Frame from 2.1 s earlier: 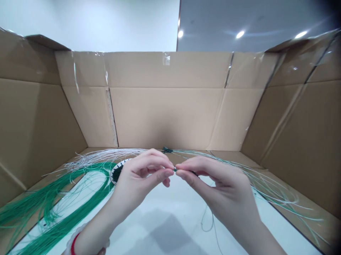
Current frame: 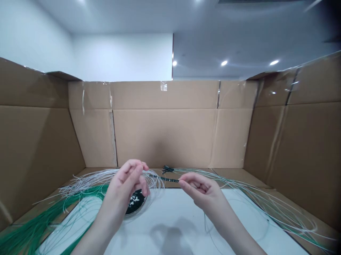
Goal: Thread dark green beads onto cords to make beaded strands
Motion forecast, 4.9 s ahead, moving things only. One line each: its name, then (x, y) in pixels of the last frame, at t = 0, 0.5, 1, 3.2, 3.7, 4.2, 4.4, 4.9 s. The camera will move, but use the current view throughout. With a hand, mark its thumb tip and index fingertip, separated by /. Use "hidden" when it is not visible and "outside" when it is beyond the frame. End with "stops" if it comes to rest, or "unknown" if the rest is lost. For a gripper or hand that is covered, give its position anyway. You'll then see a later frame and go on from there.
cord strung with dark green beads: (164, 178) (168, 180) (184, 209) (172, 162) hidden hidden hidden hidden
left hand: (145, 165)/(146, 170) (153, 179)/(153, 180) (185, 231)/(180, 236) (168, 163)/(167, 161) (186, 180)/(184, 177) outside outside outside
right hand: (177, 179)/(179, 187) (182, 177)/(185, 185) (184, 182)/(187, 187) unknown

